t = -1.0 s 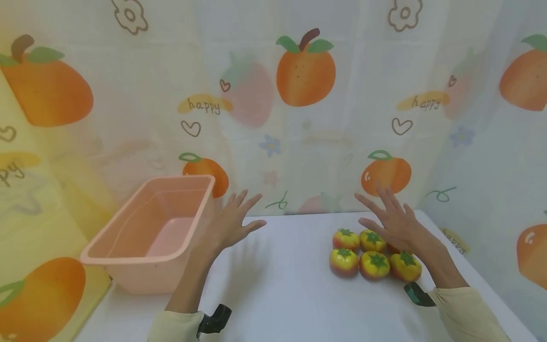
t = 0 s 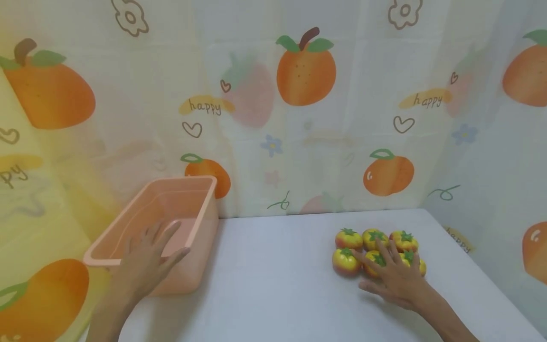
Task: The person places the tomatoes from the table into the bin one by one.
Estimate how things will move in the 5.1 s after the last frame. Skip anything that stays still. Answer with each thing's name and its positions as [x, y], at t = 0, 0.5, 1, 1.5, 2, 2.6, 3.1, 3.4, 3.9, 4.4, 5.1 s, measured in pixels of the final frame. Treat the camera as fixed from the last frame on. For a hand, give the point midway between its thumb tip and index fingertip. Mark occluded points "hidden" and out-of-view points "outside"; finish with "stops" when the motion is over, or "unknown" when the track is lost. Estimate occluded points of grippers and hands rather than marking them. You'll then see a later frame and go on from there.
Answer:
pink plastic bin: [158, 231] [158, 231] [158, 231] [162, 233] [190, 231] [234, 229] [257, 227] [261, 226] [265, 225] stops
left hand: [182, 234] [169, 244] [165, 263] [172, 265] [200, 264] [246, 261] [270, 256] [276, 256] [284, 254] [288, 254] [279, 256]

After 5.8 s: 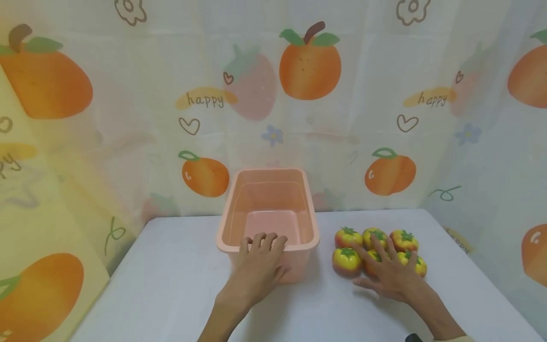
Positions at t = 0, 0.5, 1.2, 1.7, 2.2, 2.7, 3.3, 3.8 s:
yellow-red tomato: [413, 266] [413, 266] [413, 266] [413, 266] [413, 266] [406, 263] [418, 256] [409, 219]
left hand: [281, 254] [214, 217] [222, 190] [234, 185] stops
right hand: [347, 260] [380, 244] [396, 224] [397, 229] [410, 261] [402, 265] [413, 260] [396, 219]

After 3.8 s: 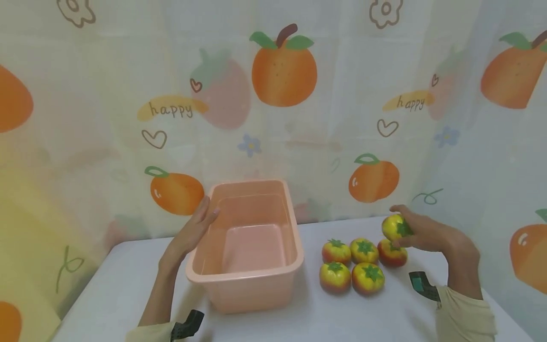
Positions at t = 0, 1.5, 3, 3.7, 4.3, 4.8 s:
yellow-red tomato: [397, 228] [359, 190] [288, 210] [278, 244] stops
right hand: [384, 228] [351, 190] [282, 208] [283, 213] [311, 209] [331, 210]

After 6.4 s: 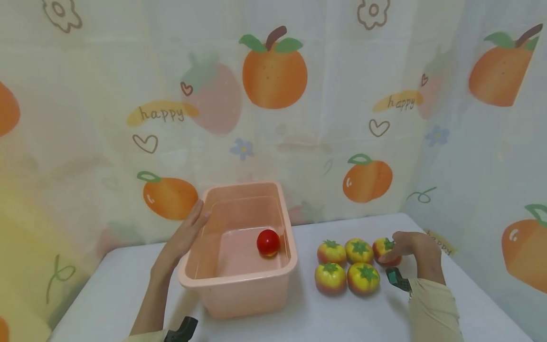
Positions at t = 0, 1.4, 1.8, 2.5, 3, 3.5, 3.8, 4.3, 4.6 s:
yellow-red tomato: [386, 252] [379, 233] [373, 228] [345, 208] [319, 207] [294, 215] [282, 220] [256, 235] [232, 263]
right hand: [381, 249] [374, 241] [365, 236] [337, 208] [311, 209] [287, 218] [277, 222] [258, 229] [264, 224]

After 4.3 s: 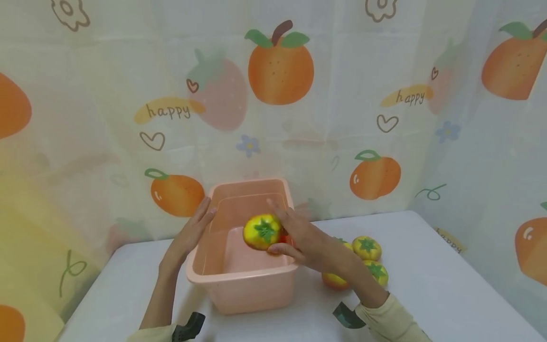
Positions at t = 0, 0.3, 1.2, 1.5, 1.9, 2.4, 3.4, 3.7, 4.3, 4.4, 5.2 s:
yellow-red tomato: [262, 232] [235, 261] stops
yellow-red tomato: [367, 249] [367, 249] [367, 249] [367, 249] [367, 249] [364, 244] [369, 227] [365, 220] [347, 202] [345, 200] [295, 209]
right hand: [264, 226] [271, 221] [331, 217] [352, 230] [362, 245] [355, 246] [362, 233] [359, 222] [337, 205] [334, 204] [285, 212]

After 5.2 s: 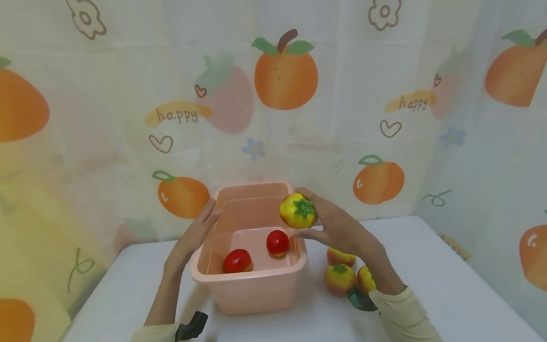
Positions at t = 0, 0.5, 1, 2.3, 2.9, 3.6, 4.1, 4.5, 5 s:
yellow-red tomato: [298, 211] [274, 243] [262, 262] stops
yellow-red tomato: [368, 279] [368, 279] [368, 279] [372, 281] [373, 244] [363, 215] [345, 203] [321, 199] [259, 250]
right hand: [289, 213] [273, 226] [290, 224] [363, 269] [360, 244] [350, 214] [331, 205] [311, 204] [273, 216]

